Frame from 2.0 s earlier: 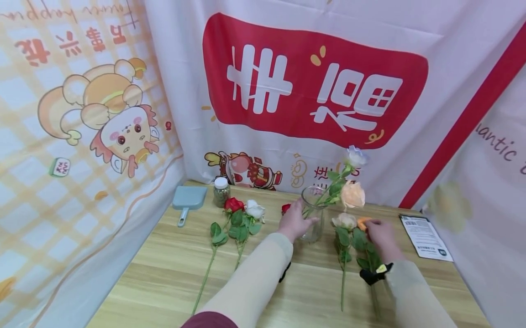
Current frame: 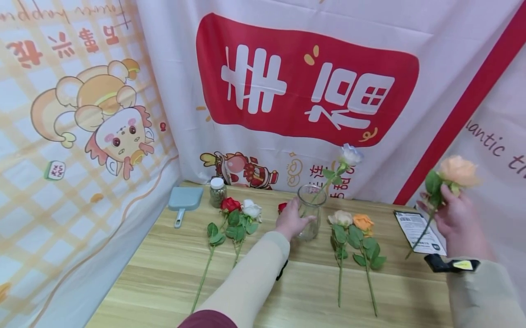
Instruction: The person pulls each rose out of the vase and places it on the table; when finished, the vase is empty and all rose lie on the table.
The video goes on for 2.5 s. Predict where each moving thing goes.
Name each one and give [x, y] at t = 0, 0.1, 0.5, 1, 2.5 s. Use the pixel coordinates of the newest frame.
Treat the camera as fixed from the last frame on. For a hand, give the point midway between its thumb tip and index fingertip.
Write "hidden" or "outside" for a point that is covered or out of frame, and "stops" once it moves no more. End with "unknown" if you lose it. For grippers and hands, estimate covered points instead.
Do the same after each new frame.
peach rose: hidden [436, 198] [410, 235] hidden [385, 240]

